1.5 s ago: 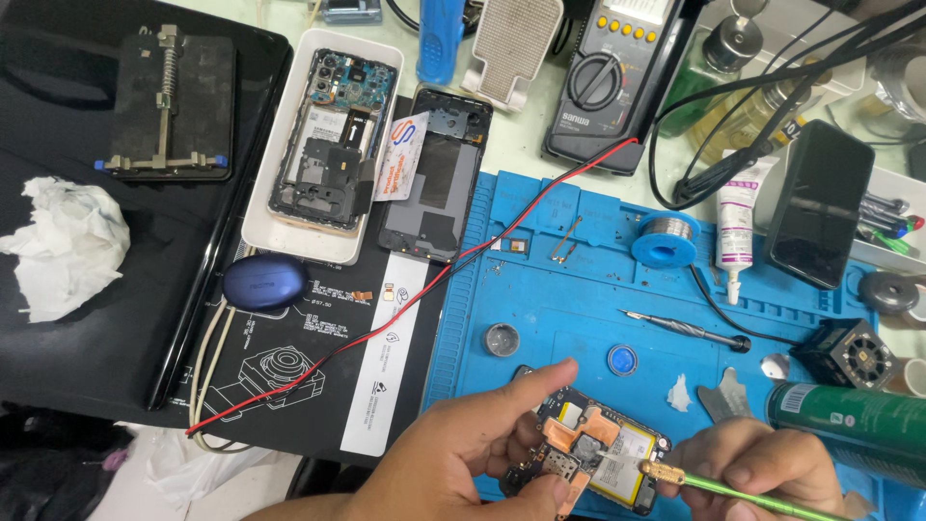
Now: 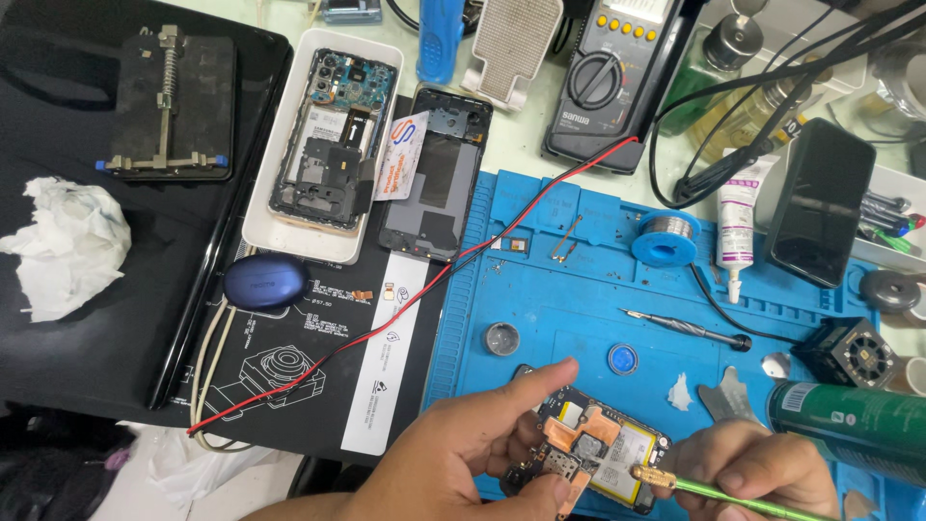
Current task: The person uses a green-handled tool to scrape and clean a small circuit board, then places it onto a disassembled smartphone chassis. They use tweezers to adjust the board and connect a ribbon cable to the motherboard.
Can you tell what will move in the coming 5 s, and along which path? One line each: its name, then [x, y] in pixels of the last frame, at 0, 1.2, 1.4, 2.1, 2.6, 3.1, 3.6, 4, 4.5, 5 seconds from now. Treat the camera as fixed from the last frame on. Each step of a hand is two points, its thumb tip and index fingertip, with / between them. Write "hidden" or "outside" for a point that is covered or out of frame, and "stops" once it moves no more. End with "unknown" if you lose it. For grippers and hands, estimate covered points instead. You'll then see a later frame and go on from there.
green-handled scraper knife: [723, 496] [733, 423] [706, 400] [685, 396] [658, 385] [653, 387] [709, 369] [723, 386] [725, 434] [717, 432]
small circuit board with copper foil: [564, 449] [456, 329] [468, 307] [514, 304] [520, 305] [522, 306] [491, 308] [468, 328] [544, 406] [549, 409]
left hand: [560, 494]/[574, 376] [468, 350]/[444, 271] [478, 322]/[452, 255] [521, 319]/[492, 251] [527, 320]/[499, 254] [528, 322]/[502, 254] [499, 325]/[472, 257] [476, 353]/[450, 277] [547, 452]/[532, 341] [555, 451]/[543, 344]
right hand: [728, 507]/[736, 480] [707, 411]/[704, 409] [666, 387]/[674, 385] [632, 385]/[653, 373] [609, 379]/[631, 363] [604, 380]/[629, 369] [699, 353]/[688, 366] [734, 379]/[715, 377] [729, 442]/[728, 421] [716, 440]/[716, 420]

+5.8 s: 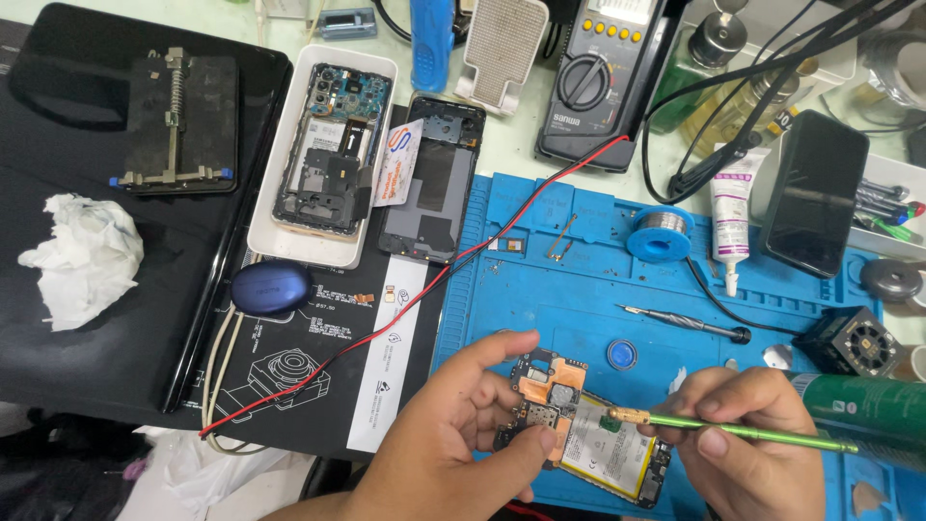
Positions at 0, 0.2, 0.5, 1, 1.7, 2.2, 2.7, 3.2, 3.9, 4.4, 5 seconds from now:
green-handled scraper knife: [716, 427] [716, 430] [716, 434] [717, 433] [720, 431] [721, 433] [725, 435] [725, 442] [722, 449] [721, 450] [731, 459]
small circuit board with copper foil: [544, 405] [543, 408] [539, 411] [542, 415] [546, 417] [548, 419] stops
left hand: [547, 446]/[536, 340] [545, 451]/[533, 344] [541, 455]/[532, 346] [541, 460]/[531, 351] [546, 462]/[536, 352] [548, 465]/[540, 352] [550, 461]/[543, 352] [550, 463]/[544, 353] [553, 465]/[546, 354] stops
right hand: [704, 437]/[715, 418] [706, 438]/[715, 421] [705, 443]/[715, 423] [708, 439]/[718, 422] [716, 434]/[718, 418] [715, 435]/[720, 419] [721, 440]/[726, 424] [722, 450]/[729, 435] [704, 454]/[715, 440] [708, 457]/[718, 441] [708, 461]/[721, 448]

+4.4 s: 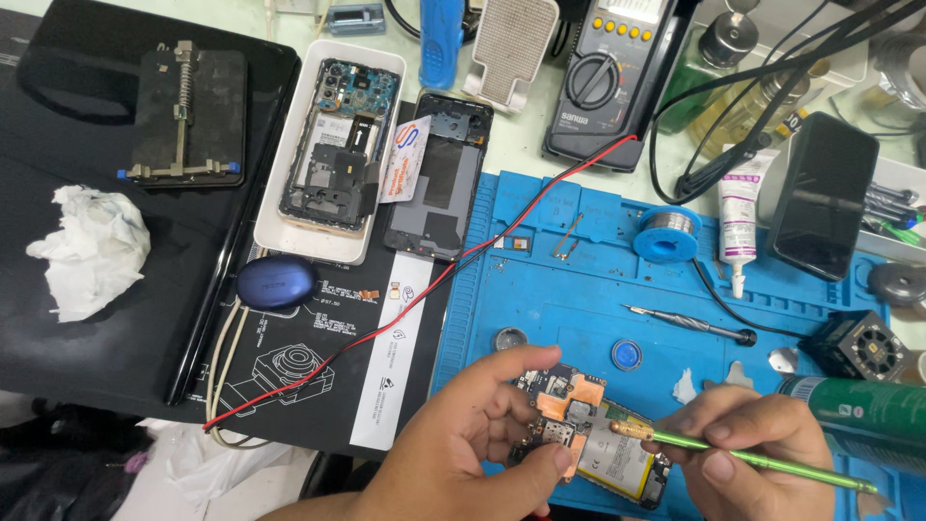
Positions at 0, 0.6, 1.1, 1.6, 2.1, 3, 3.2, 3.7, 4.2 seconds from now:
right hand: [713, 459]/[723, 442] [713, 462]/[726, 450] [711, 462]/[726, 450] [710, 461]/[727, 448] [710, 461]/[732, 451] [728, 463]/[735, 450] [732, 468]/[738, 449] [731, 464]/[736, 448] [734, 460]/[739, 441]

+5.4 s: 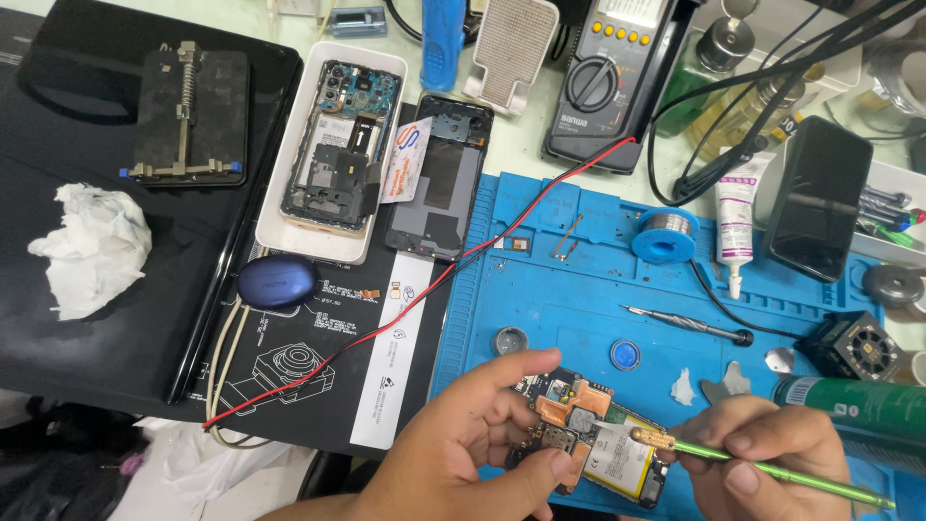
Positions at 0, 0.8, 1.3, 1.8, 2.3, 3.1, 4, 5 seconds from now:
green-handled scraper knife: [745, 462] [747, 467] [744, 468] [736, 466] [735, 454] [734, 415] [672, 390] [635, 379]
small circuit board with copper foil: [561, 427] [564, 436] [560, 436] [558, 430] [555, 419] [540, 389] [440, 357] hidden
left hand: [558, 469]/[555, 358] [560, 482]/[557, 369] [558, 483]/[555, 369] [555, 475]/[552, 367] [550, 462]/[544, 355] [541, 422]/[530, 326] [452, 386]/[442, 314] [512, 391]/[503, 295]
right hand: [737, 465]/[745, 451] [741, 473]/[745, 461] [736, 471]/[741, 456] [725, 467]/[735, 451] [722, 457]/[731, 444] [759, 414]/[735, 406] [671, 384]/[659, 378] [631, 381]/[627, 366]

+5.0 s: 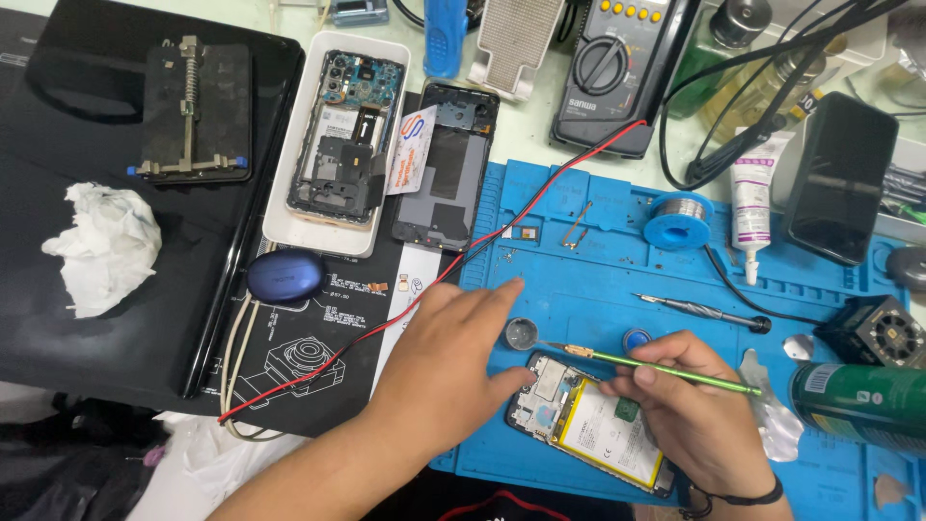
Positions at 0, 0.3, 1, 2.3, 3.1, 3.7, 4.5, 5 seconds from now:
green-handled scraper knife: [651, 368] [644, 361] [693, 375] [655, 355] [654, 359] [682, 356] [678, 329] [678, 340]
small grey paste jar: [519, 334] [521, 333] [523, 332] [524, 335] [529, 339] [522, 360] [553, 394] [573, 391]
round blue jar lid: [637, 339] [637, 339] [637, 339] [637, 339] [637, 339] [637, 339] [639, 352] [612, 386]
left hand: [526, 381]/[515, 285] [529, 361]/[529, 315] [531, 360]/[528, 316] [528, 360]/[535, 279] [524, 364]/[541, 281] [524, 386]/[520, 287] [551, 428]/[544, 317] [574, 419]/[574, 305]
right hand: [647, 370]/[643, 355] [639, 363]/[634, 350] [690, 364]/[679, 368] [659, 350]/[648, 349] [652, 366]/[645, 351] [685, 384]/[664, 351] [644, 374]/[642, 333] [620, 422]/[615, 370]

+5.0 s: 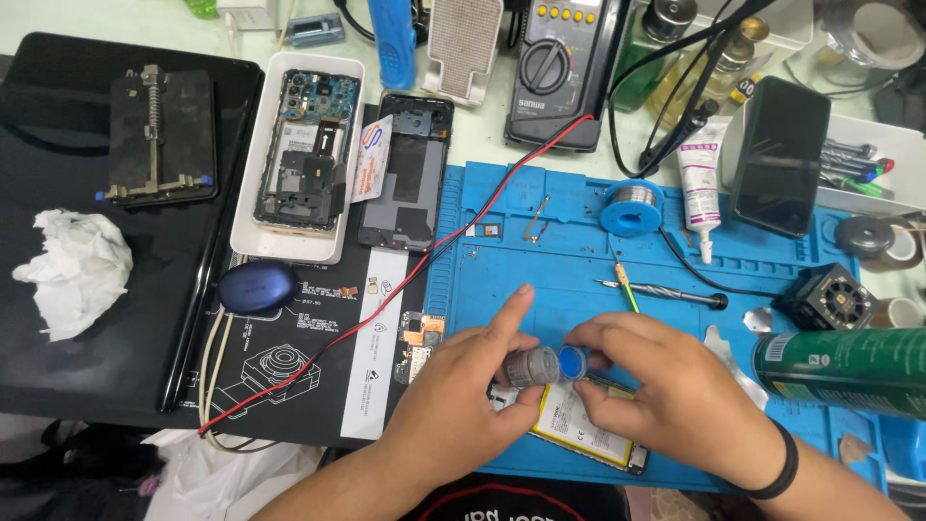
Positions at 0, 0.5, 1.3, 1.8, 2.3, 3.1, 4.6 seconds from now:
small circuit board with copper foil: [418, 347] [418, 347] [418, 347] [418, 347] [418, 347] [418, 347] [531, 393]
small grey paste jar: [531, 368] [542, 386] [569, 445] [568, 429] [571, 180] [563, 177] [563, 177]
round blue jar lid: [572, 362] [569, 378] [577, 415] [577, 401] [572, 161] stops
left hand: [538, 397]/[529, 288] [558, 423]/[529, 300] [566, 495]/[576, 400] [550, 486]/[548, 370] [420, 412]/[373, 330] [439, 389]/[353, 308] [502, 432]/[501, 352]
right hand: [583, 396]/[574, 347] [584, 410]/[564, 361] [580, 467]/[591, 394] [576, 443]/[591, 378] [562, 206]/[569, 151] [577, 289]/[592, 226] [559, 431]/[545, 419]

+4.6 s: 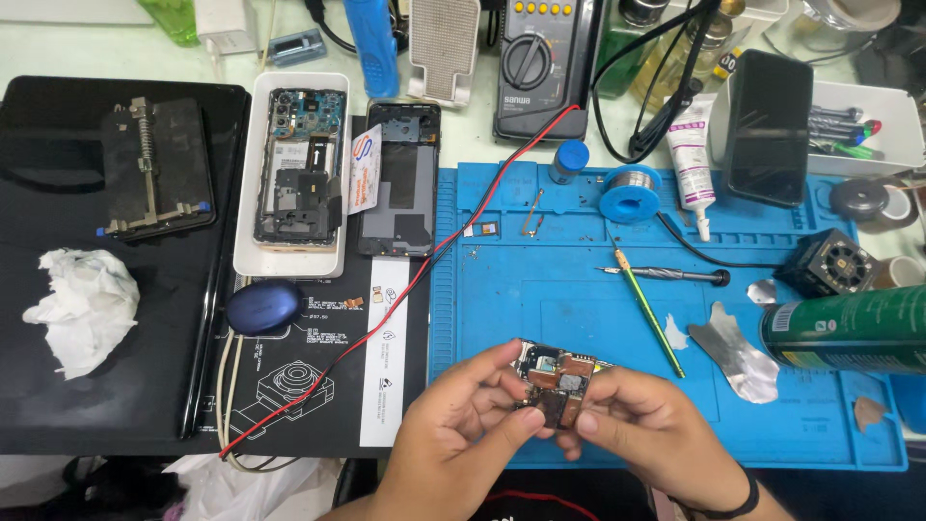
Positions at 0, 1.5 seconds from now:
small circuit board with copper foil: [554, 385] [596, 479]
left hand: [532, 426]/[523, 347] outside/[585, 520]
right hand: [586, 420]/[571, 410] [597, 438]/[588, 434]

